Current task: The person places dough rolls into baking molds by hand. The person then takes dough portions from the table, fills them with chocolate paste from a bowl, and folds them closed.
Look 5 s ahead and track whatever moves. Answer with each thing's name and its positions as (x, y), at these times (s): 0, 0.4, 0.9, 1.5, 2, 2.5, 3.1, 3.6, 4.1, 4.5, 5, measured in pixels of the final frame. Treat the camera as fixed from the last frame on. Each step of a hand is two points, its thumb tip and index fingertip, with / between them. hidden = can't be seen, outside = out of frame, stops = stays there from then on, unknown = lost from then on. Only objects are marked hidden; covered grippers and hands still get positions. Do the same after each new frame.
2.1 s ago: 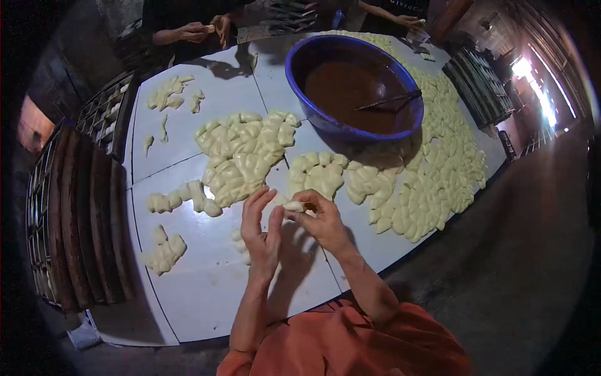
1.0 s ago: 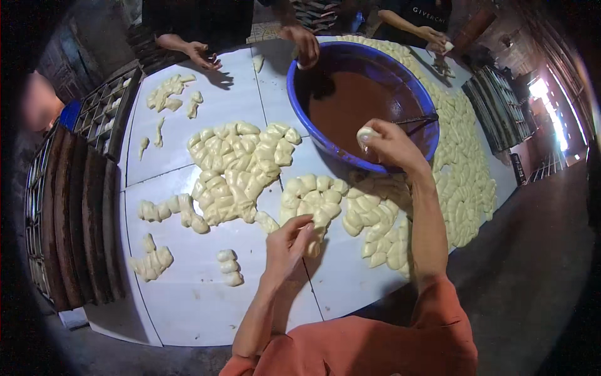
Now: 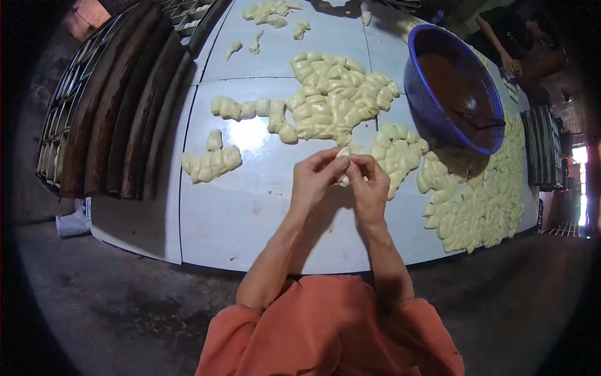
row of three dough rolls: (310, 182) (310, 182) (310, 182) (310, 190) (273, 215) (266, 211) stops
pale dough piece: (344, 166) (341, 166) (335, 190) (330, 197) (309, 218) hidden hidden (313, 212) stops
pale dough piece: (231, 157) (231, 157) (231, 157) (231, 157) (231, 157) (229, 158) (330, 185) (420, 181) (443, 117) (453, 117) (378, 151)
left hand: (344, 157)/(341, 147) (336, 162)/(338, 157) (341, 186)/(341, 180) (306, 201)/(312, 159) (277, 231)/(277, 193) (228, 169)/(222, 152) (321, 187)/(314, 169) (436, 197)/(422, 145) (397, 172)/(394, 157) (394, 168)/(391, 159) (364, 146)/(367, 145)
right hand: (348, 164)/(348, 155) (339, 178)/(345, 161) (343, 176)/(350, 177) (330, 201)/(332, 184) (308, 223)/(310, 206) (230, 156)/(235, 141) (335, 177)/(334, 158) (421, 173)/(420, 162) (445, 111)/(444, 110) (450, 102)/(447, 104) (392, 144)/(390, 135)

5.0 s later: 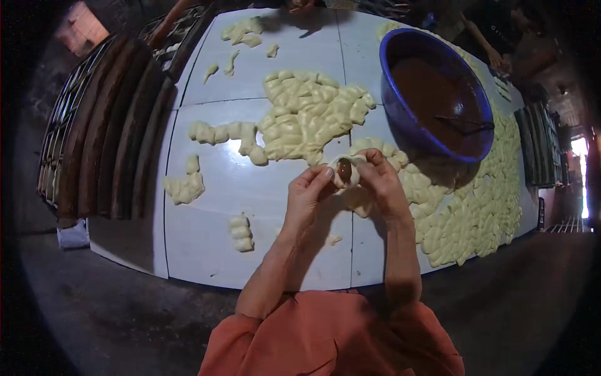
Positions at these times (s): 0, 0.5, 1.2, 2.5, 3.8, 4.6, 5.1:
pale dough piece: (346, 171) (294, 192) (290, 205) (285, 220) stops
pale dough piece: (192, 164) (192, 164) (192, 164) (220, 151) (423, 127) (316, 168) (278, 182)
left hand: (330, 167)/(335, 165) (287, 176)/(290, 170) (286, 197)/(294, 191) (204, 181)/(184, 165) (348, 191)/(346, 179) (303, 166)/(306, 159) (277, 162)/(281, 160)
right hand: (359, 163)/(358, 153) (294, 182)/(290, 177) (288, 189)/(297, 187) (221, 143)/(228, 130) (416, 126)/(417, 126) (316, 177)/(322, 151) (287, 188)/(284, 170)

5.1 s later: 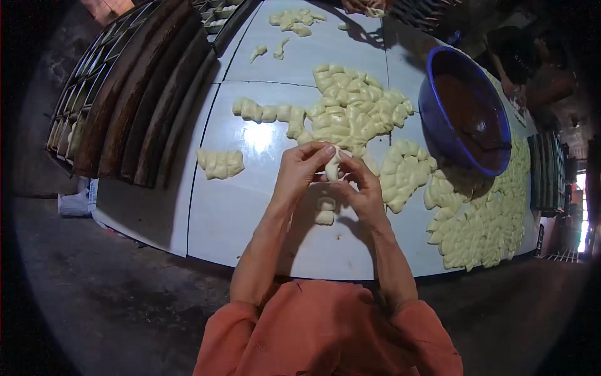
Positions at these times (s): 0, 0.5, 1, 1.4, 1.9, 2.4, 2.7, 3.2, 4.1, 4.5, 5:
row of three dough rolls: (279, 213) (279, 213) (282, 212) (285, 211) (289, 217) (75, 232) (72, 97) (89, 99) (110, 83) hidden hidden
pale dough piece: (325, 218) (325, 218) (325, 218) (326, 216) (321, 223) (149, 130) (83, 82) (97, 92) hidden hidden hidden
pale dough piece: (326, 204) (326, 204) (326, 204) (326, 204) (323, 215) (159, 116) (93, 69) (105, 84) hidden hidden hidden
pale dough piece: (333, 165) (338, 185) (332, 188) (325, 195) (318, 214) (119, 112) (67, 71) (85, 82) hidden hidden hidden
pale dough piece: (235, 161) (235, 161) (235, 161) (235, 161) (235, 161) (235, 161) (235, 161) (235, 161) (243, 168) (288, 176) (331, 197)
left hand: (333, 147)/(332, 146) (334, 176)/(341, 171) (312, 178)/(309, 167) (280, 229)/(279, 182) (285, 217)/(285, 206) (74, 253)/(80, 210) (73, 113)/(86, 79) (90, 114)/(102, 80) (191, 201)/(187, 177) (241, 166)/(240, 147) (319, 195)/(318, 185)
right hand: (339, 173)/(337, 156) (336, 173)/(345, 170) (336, 192)/(334, 179) (326, 197)/(326, 177) (321, 224)/(319, 212) (163, 147)/(167, 106) (101, 86)/(105, 60) (109, 96)/(117, 69) (248, 171)/(254, 165) (289, 172)/(296, 164) (330, 196)/(339, 193)

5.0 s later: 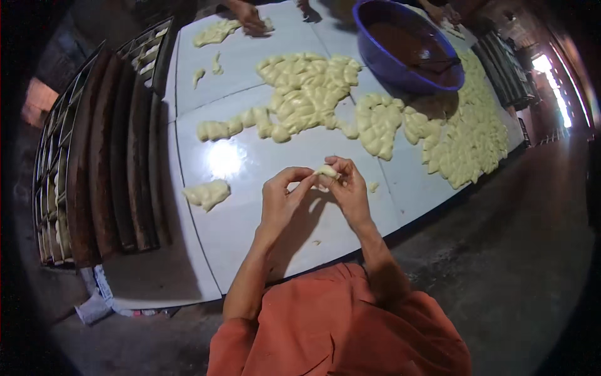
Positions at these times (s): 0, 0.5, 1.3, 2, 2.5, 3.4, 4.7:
pale dough piece: (326, 173) (406, 126) (424, 73) (326, 157) (323, 173) (320, 192) (321, 194)
pale dough piece: (220, 189) (220, 189) (220, 189) (220, 189) (220, 189) (220, 189) (389, 149)
left hand: (313, 178)/(307, 169) (413, 145)/(384, 115) (406, 127)/(400, 123) (316, 156)/(312, 151) (311, 160)/(311, 157) (307, 180)/(310, 177) (387, 166)/(378, 147)
right hand: (323, 173)/(330, 168) (415, 111)/(411, 105) (423, 58)/(419, 59) (330, 166)/(329, 145) (329, 185)/(320, 170) (321, 194)/(318, 180) (387, 160)/(381, 141)

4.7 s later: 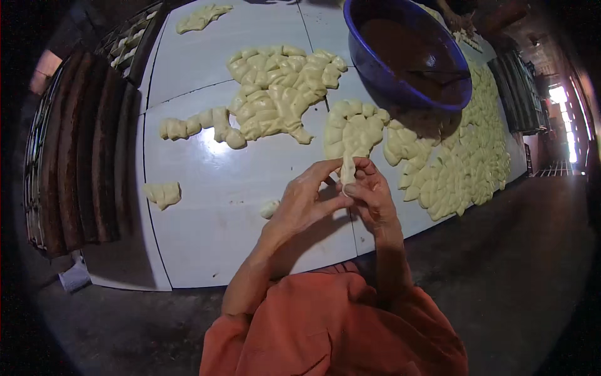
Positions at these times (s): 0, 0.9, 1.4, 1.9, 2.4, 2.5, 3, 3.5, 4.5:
pale dough piece: (348, 175) (341, 202) (345, 198) (364, 172) (395, 148) (408, 126) (404, 80) (377, 114) (271, 182)
left hand: (347, 192)/(343, 167) (312, 196)/(304, 183) (337, 192)/(334, 188) (352, 161)/(341, 141) (411, 159)/(380, 119) (406, 158)/(374, 116) (350, 156)/(348, 147) (360, 122)/(371, 118) (269, 157)/(273, 156)
right hand: (350, 184)/(350, 158) (339, 198)/(340, 177) (344, 193)/(340, 180) (362, 177)/(364, 161) (401, 144)/(396, 129) (412, 120)/(410, 107) (403, 84)/(398, 80) (383, 91)/(379, 86) (278, 183)/(274, 169)

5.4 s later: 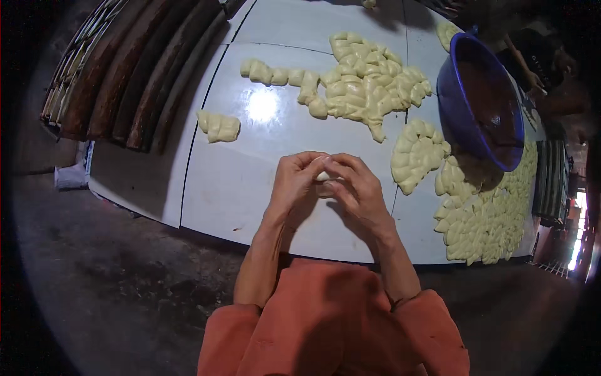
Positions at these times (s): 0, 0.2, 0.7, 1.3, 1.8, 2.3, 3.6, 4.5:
pale dough piece: (324, 191) (324, 191) (326, 177) (322, 193) stops
pale dough piece: (324, 175) (331, 163) (326, 163) hidden hidden (325, 180) stops
pale dough piece: (231, 129) (231, 129) (231, 129) (231, 129) (272, 137) (302, 142) (443, 167) (487, 124)
small clump of dough portions: (213, 126) (213, 126) (213, 126) (213, 126) (251, 154) (271, 155) (287, 156) (287, 156)
left hand: (326, 154)/(330, 154) (326, 166)/(313, 146) (330, 184)/(320, 145) (243, 144)/(237, 131) (244, 149)/(238, 143) (287, 155)/(283, 146) (450, 175)/(441, 130) (424, 162)/(421, 154)
right hand: (337, 169)/(336, 157) (343, 165)/(341, 157) (340, 158)/(337, 150) (277, 145)/(285, 128) (271, 137)/(270, 128) (301, 143)/(297, 137) (436, 166)/(439, 156) (482, 121)/(478, 120)

